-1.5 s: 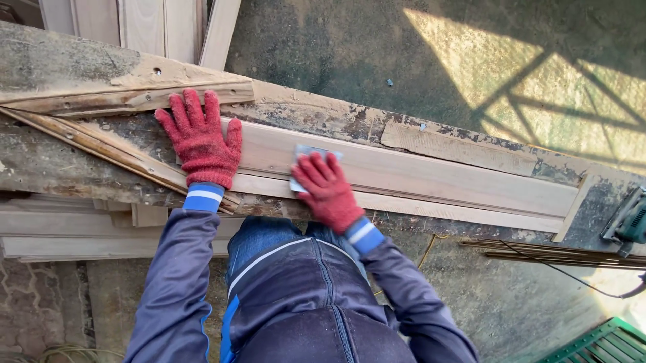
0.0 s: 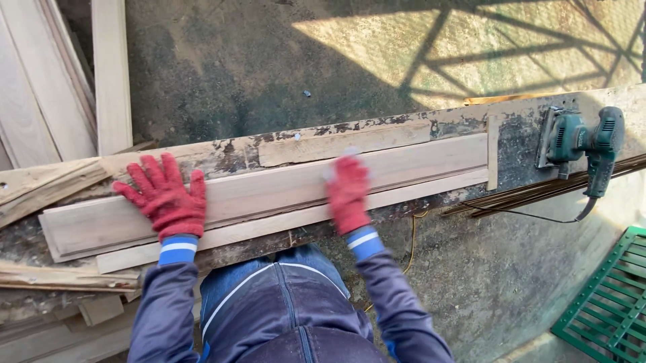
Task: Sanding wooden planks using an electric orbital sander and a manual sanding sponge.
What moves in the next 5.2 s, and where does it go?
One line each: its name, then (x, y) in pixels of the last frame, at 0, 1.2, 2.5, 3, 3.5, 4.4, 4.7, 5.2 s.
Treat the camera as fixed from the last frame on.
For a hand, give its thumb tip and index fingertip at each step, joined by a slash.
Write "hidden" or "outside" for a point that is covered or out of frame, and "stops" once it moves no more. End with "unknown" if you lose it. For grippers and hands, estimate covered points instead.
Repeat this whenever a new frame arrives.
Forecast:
gray-blue sanding sponge: (343, 168) (343, 188) (413, 165) (421, 152) (376, 168) (354, 188) (366, 181) (317, 193)
left hand: (196, 167)/(157, 149) (201, 170)/(165, 151) (200, 173)/(165, 156) (200, 172)/(164, 154) (198, 170)/(161, 154) (199, 173)/(163, 155) (198, 170)/(160, 153) (169, 182)/(129, 171)
right hand: (334, 170)/(350, 148) (334, 206)/(333, 183) (383, 186)/(387, 163) (390, 165)/(393, 148) (357, 190)/(350, 172) (345, 205)/(343, 183) (351, 199)/(351, 176) (308, 230)/(298, 208)

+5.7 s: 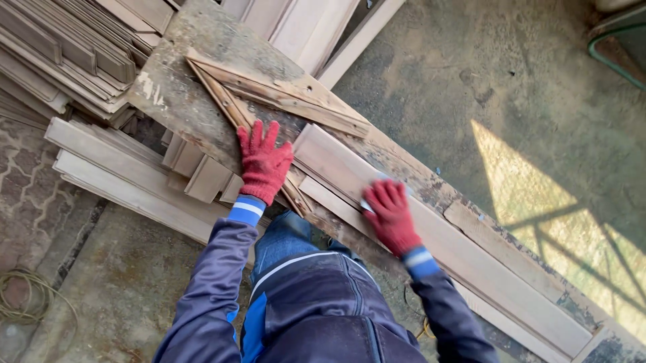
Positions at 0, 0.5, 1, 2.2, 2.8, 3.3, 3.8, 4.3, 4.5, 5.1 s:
gray-blue sanding sponge: (385, 196) (395, 189) (325, 144) (307, 148) (322, 143) (442, 233) (342, 160) (392, 214) (340, 177) (375, 206)
right hand: (363, 211)/(364, 191) (370, 208)/(377, 189) (301, 167)/(309, 146) (286, 178)/(287, 152) (297, 167)/(303, 142) (414, 236)/(427, 219) (318, 179)/(327, 153) (373, 219)/(385, 202) (317, 200)/(324, 175) (360, 221)/(366, 212)

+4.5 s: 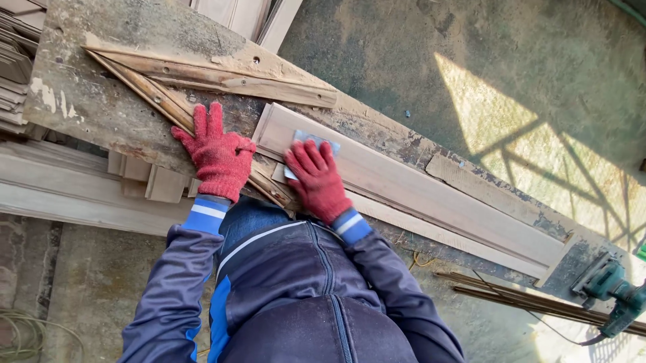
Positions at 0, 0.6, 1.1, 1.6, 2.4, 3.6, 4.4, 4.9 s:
gray-blue sanding sponge: (311, 154) (354, 175) (344, 182) (290, 160) (285, 156) (391, 199) (446, 223) (441, 221)
left hand: (252, 145)/(244, 140) (252, 146)/(245, 142) (253, 144)/(244, 142) (251, 142)/(244, 139) (248, 146)/(247, 141) (247, 143)/(245, 136) (327, 179)/(312, 148) (349, 200)/(326, 161)
right hand: (291, 186)/(293, 156) (342, 194)/(346, 184) (340, 191)/(341, 184) (291, 165)/(288, 165) (283, 158)/(280, 157) (391, 195)/(390, 200) (447, 222)/(443, 220) (443, 219)/(440, 222)

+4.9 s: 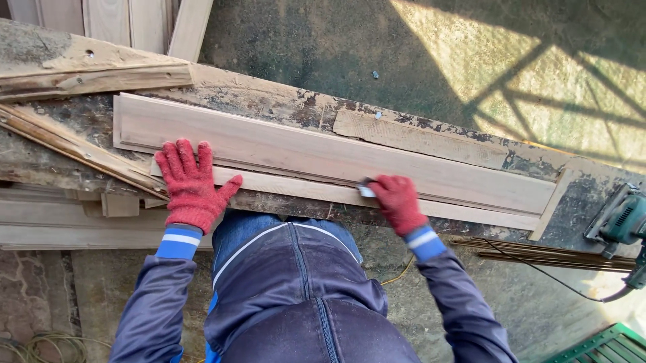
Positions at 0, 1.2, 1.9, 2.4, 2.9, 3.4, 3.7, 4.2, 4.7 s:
gray-blue sanding sponge: (368, 188) (417, 198) (433, 199) (395, 167) (117, 126) (250, 130) (251, 119) (213, 111) (162, 99)
left hand: (244, 183)/(205, 146) (242, 179)/(207, 144) (247, 183)/(206, 147) (234, 198)/(213, 157) (230, 206)/(225, 176) (216, 190)/(203, 153) (210, 194)/(199, 150) (211, 193)/(204, 149) (213, 190)/(207, 151)
right hand: (369, 185)/(368, 188) (418, 200)/(416, 194) (430, 203)/(428, 202) (381, 176)/(384, 163) (121, 147)/(104, 143) (255, 141)/(257, 137) (250, 128)/(247, 111) (210, 116)/(210, 109) (161, 105)/(157, 100)

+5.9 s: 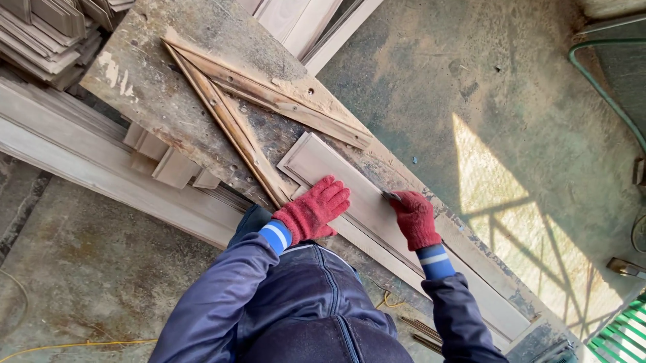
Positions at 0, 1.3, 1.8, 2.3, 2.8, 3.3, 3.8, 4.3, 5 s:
gray-blue sanding sponge: (392, 197) (435, 239) (439, 243) (430, 236) (442, 246) (489, 299) (439, 263) (466, 278) (422, 249)
left hand: (333, 233)/(347, 202) (383, 253)/(396, 231) (383, 266)/(401, 236) (379, 266)/(396, 235) (385, 270)/(402, 239) (387, 273)/(405, 243) (377, 253)/(376, 211) (374, 252)/(373, 212) (373, 249)/(372, 211)
right hand: (388, 197)/(386, 194) (436, 240)/(433, 239) (441, 242)/(437, 242) (434, 237)/(431, 238) (448, 248)/(444, 247) (479, 297)/(499, 288) (440, 266)/(454, 260) (449, 273)/(466, 269) (416, 249)/(436, 241)

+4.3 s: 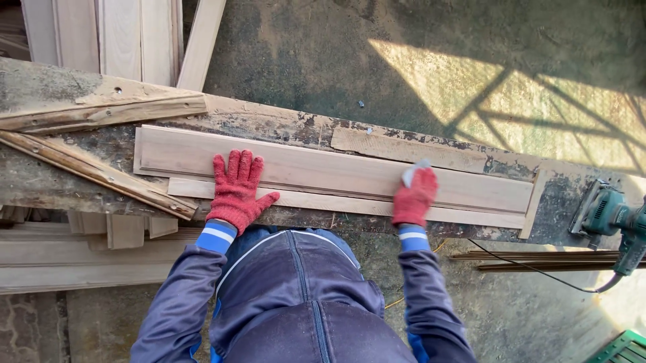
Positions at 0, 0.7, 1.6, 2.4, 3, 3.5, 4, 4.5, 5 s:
gray-blue sanding sponge: (417, 174) (342, 171) (401, 189) (365, 178) (226, 158) (158, 127) (234, 137) (326, 180) (290, 172)
left hand: (280, 198)/(259, 162) (279, 196)/(259, 161) (279, 194)/(259, 160) (155, 176)/(133, 161) (145, 175)/(131, 162) (139, 173)/(130, 161) (146, 174)/(135, 162) stops
right hand: (400, 180)/(413, 166) (337, 174)/(349, 155) (384, 205)/(379, 188) (351, 182)/(365, 162) (211, 180)/(199, 158) (159, 154)/(126, 132) (220, 159)/(213, 132) (306, 189)/(305, 167) (274, 187)/(267, 165)

